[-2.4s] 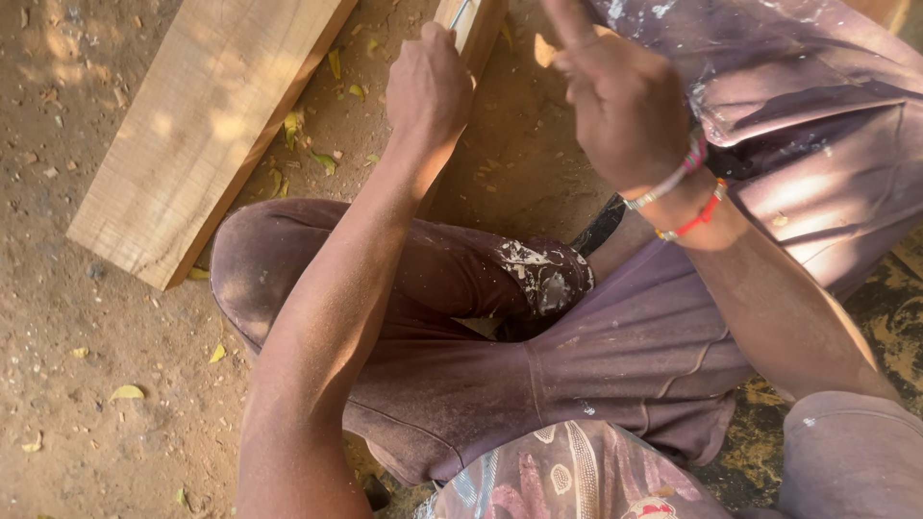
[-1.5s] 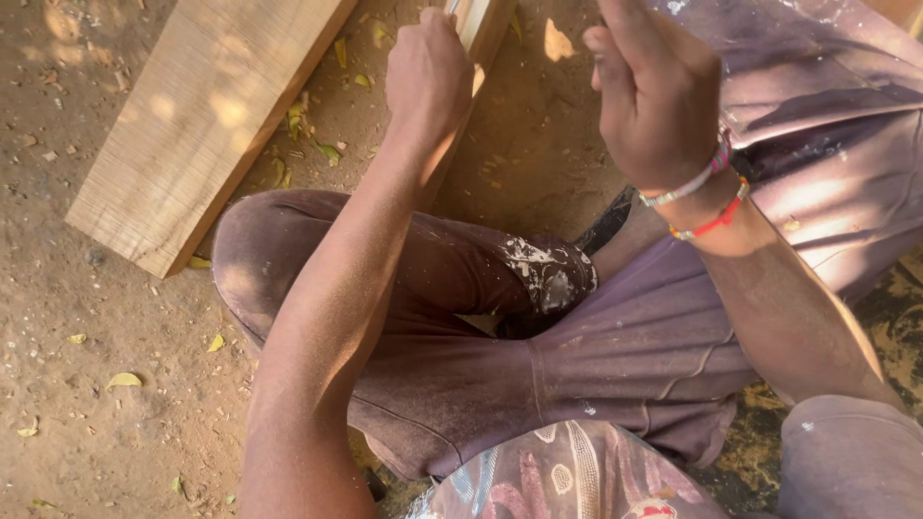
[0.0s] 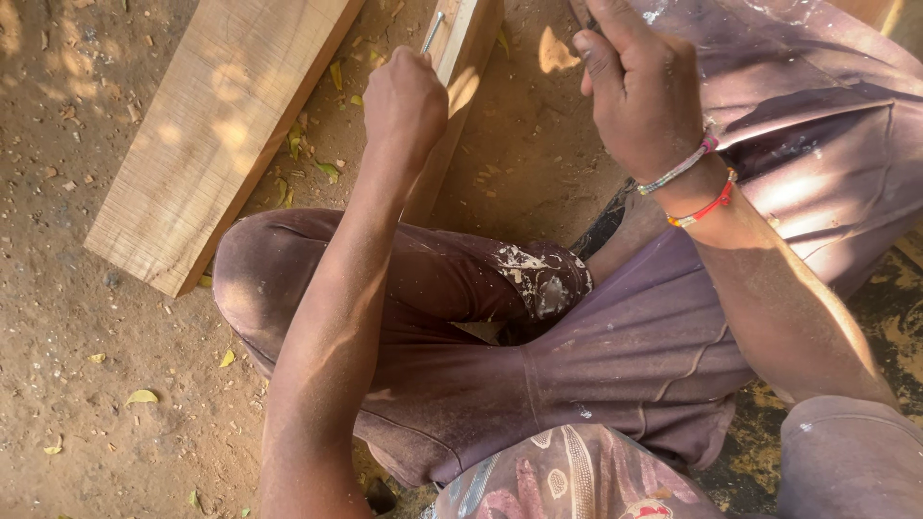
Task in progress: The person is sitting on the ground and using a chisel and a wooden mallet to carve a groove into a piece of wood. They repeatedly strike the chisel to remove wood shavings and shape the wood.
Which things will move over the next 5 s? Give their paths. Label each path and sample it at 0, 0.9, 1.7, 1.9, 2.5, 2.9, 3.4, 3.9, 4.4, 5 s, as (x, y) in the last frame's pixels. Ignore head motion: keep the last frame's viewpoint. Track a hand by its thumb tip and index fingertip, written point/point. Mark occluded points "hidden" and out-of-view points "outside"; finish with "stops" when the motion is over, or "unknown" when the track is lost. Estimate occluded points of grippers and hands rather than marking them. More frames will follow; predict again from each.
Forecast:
metal chisel: (431, 35) (453, 41) (442, 51) (439, 49) (447, 50) (449, 46) (441, 55) (434, 53) (438, 48) (435, 42)
wooden-handled mallet: (581, 13) (518, 20) (582, 29) (587, 37) (520, 45) (516, 40) (543, 67) (599, 67) (506, 54) (615, 61)
left hand: (423, 53)/(419, 83) (443, 54)/(441, 94) (444, 79)/(438, 93) (429, 66)/(426, 98) (438, 78)/(427, 94) (439, 74)/(428, 90) (458, 79)/(429, 89) (440, 74)/(420, 91) (432, 81)/(425, 88) (429, 73)/(425, 86)
right hand: (585, 35)/outside (543, 79)/(538, 15) (599, 59)/outside (579, 62)/(576, 7) (550, 114)/(548, 51) (561, 105)/(553, 45) (555, 113)/(543, 64) (592, 80)/(606, 26) (538, 109)/(524, 56) (584, 83)/(600, 40)

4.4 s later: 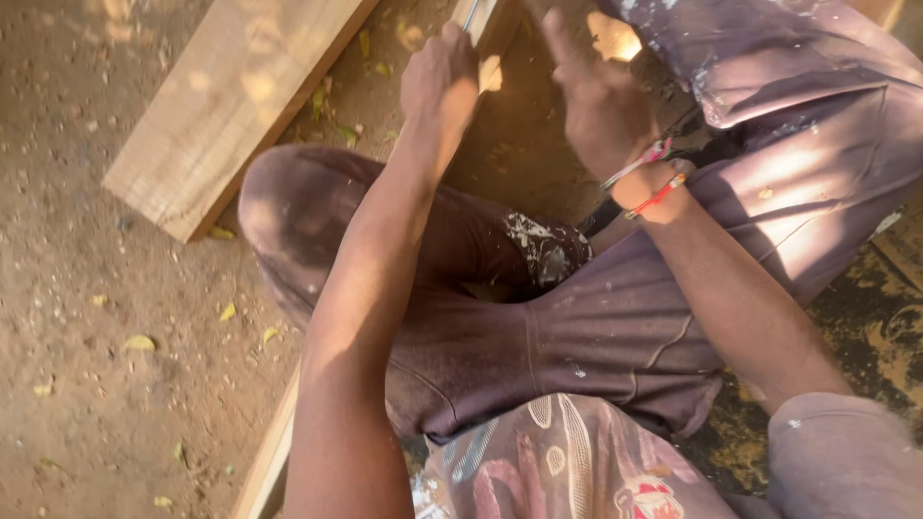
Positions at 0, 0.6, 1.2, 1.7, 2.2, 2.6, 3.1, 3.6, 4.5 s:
wooden-handled mallet: (537, 10) outside (637, 5) (603, 9) (510, 22) (652, 1) (547, 22) hidden hidden
left hand: (462, 47)/(454, 55) (460, 38)/(454, 52) (470, 61)/(470, 66) (466, 70)/(458, 61) (471, 73)/(460, 61) (474, 62)/(460, 54) (468, 64)/(461, 56) (464, 51)/(464, 50) (459, 68)/(457, 72)
right hand: (562, 69)/(554, 11) (610, 26)/outside (633, 14)/outside (595, 38)/outside (552, 79)/(533, 26) (639, 7)/outside (565, 70)/(543, 11) outside (635, 13)/outside

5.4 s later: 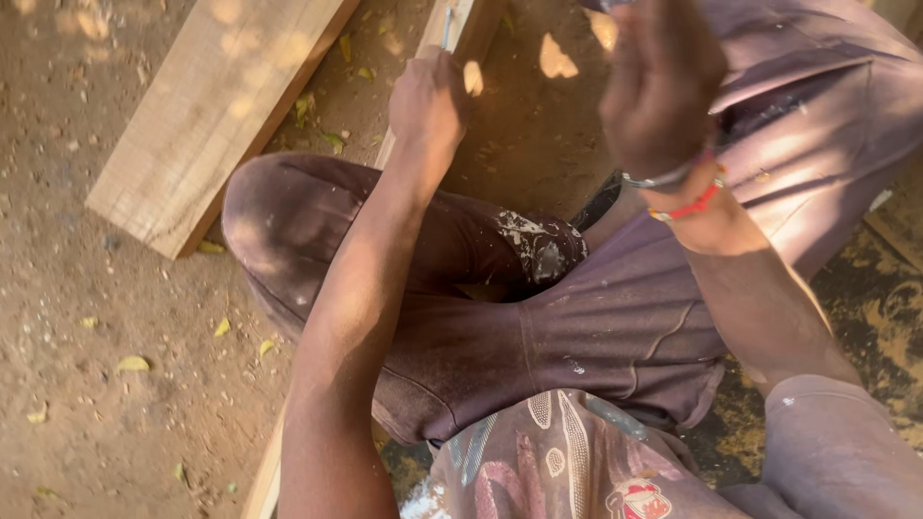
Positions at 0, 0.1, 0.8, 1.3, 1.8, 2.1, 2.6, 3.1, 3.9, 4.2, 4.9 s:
wooden-handled mallet: hidden (674, 15) hidden hidden hidden (495, 8) (628, 18) (525, 6) (609, 16) hidden hidden
left hand: (451, 72)/(442, 74) (445, 76)/(442, 75) (460, 72)/(440, 74) (449, 66)/(441, 73) (444, 56)/(442, 75) (443, 51)/(450, 58) (437, 54)/(438, 73) (443, 60)/(445, 70) (457, 35)/(447, 77) (456, 41)/(445, 67) (447, 62)/(443, 60)
right hand: (627, 22)/outside (654, 25)/outside (559, 56)/(558, 3) (595, 74)/(613, 17) (598, 50)/(597, 4) (548, 67)/(525, 29) (616, 17)/outside (556, 60)/(542, 59) (606, 18)/(598, 19) (556, 60)/(538, 14) (565, 52)/(545, 25)

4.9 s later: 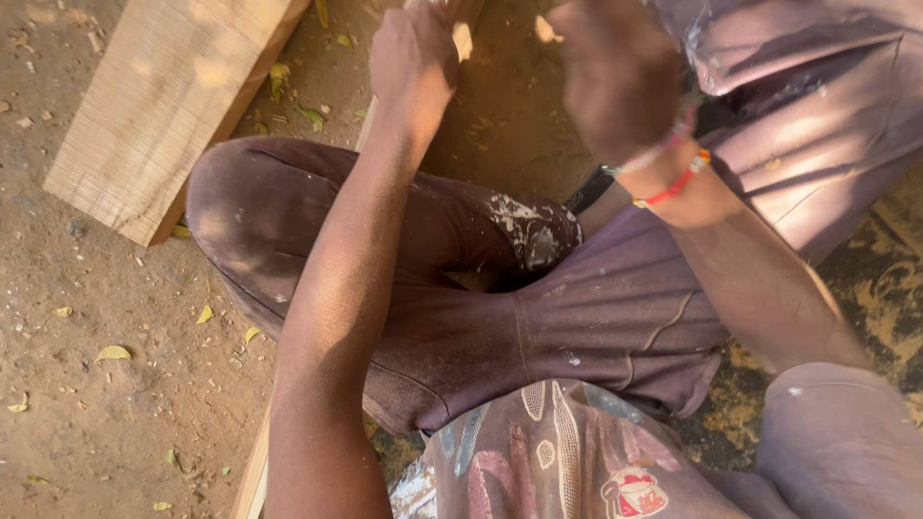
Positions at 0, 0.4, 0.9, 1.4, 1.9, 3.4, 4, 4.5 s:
metal chisel: hidden hidden hidden hidden outside outside (438, 2) (427, 1)
left hand: (438, 29)/(433, 27) (429, 28)/(427, 17) (428, 26)/(427, 24) outside/(444, 18) outside/(448, 35) outside/(441, 35) (416, 49)/(410, 42) (414, 27)/(410, 38)
right hand: (569, 23)/outside (589, 7)/(581, 27) (540, 37)/(517, 10) outside/(670, 6) outside/(646, 19) outside outside/(613, 5) (578, 7)/outside

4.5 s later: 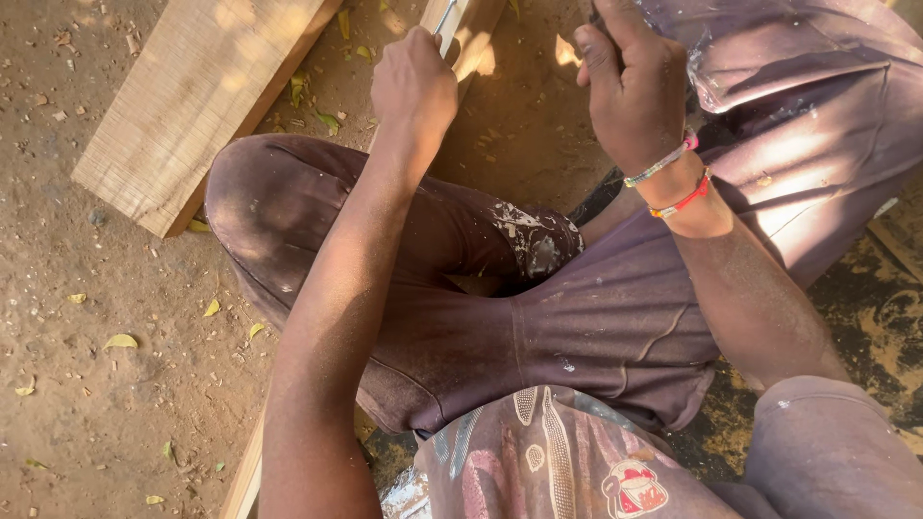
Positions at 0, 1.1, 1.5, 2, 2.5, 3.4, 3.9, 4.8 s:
metal chisel: (444, 20) (454, 20) (445, 20) (441, 25) (451, 15) (454, 16) (460, 11) (449, 17)
wooden-handled mallet: (590, 12) (555, 22) (539, 16) (543, 23) (523, 16) (516, 19) outside hidden
left hand: (431, 44)/(427, 54) (444, 54)/(443, 53) (442, 60)/(436, 52) (437, 43)/(422, 52) (451, 51)/(433, 50) (448, 32)/(437, 53) (449, 37)/(452, 42) (446, 47)/(434, 52)
right hand: (584, 29)/outside (562, 59)/(565, 1) (551, 67)/(543, 10) (556, 56)/(548, 3) (543, 66)/(534, 7) (542, 71)/(532, 11) (555, 72)/(535, 14) (567, 52)/(540, 14)

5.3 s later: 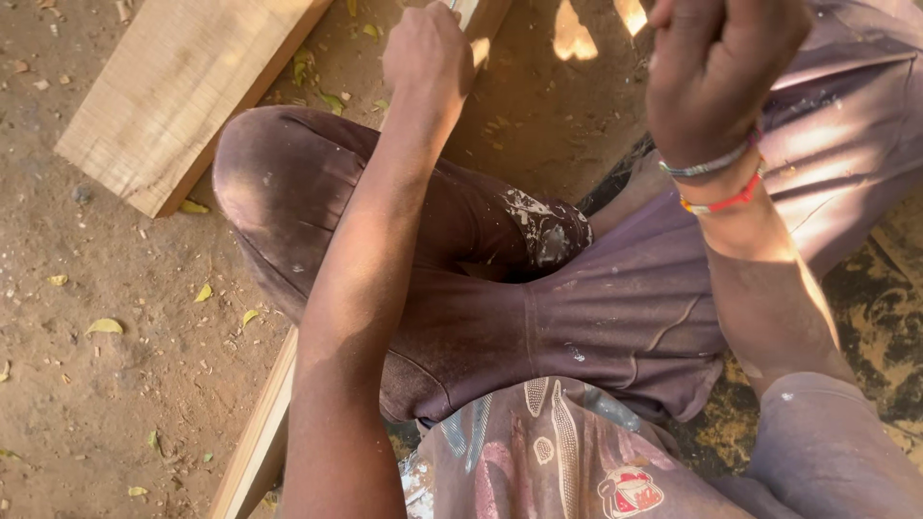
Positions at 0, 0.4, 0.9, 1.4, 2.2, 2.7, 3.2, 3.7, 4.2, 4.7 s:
metal chisel: (453, 4) (455, 2) outside outside (476, 1) outside outside outside outside outside
wooden-handled mallet: hidden (738, 25) (678, 2) outside outside outside outside outside (804, 0) (792, 23)
left hand: (475, 41)/(447, 33) (451, 30)/(440, 36) (461, 25)/(444, 29) (458, 32)/(448, 27) (470, 29)/(455, 55) (461, 39)/(457, 49) (469, 37)/(459, 44) (459, 36)/(454, 44) (461, 40)/(456, 46) (450, 35)/(448, 35)
right hand: outside/(676, 20) outside/(678, 3) (577, 36)/(562, 13) outside (614, 5)/outside (616, 11)/outside (603, 35)/(588, 11) outside (595, 30)/(585, 35) outside

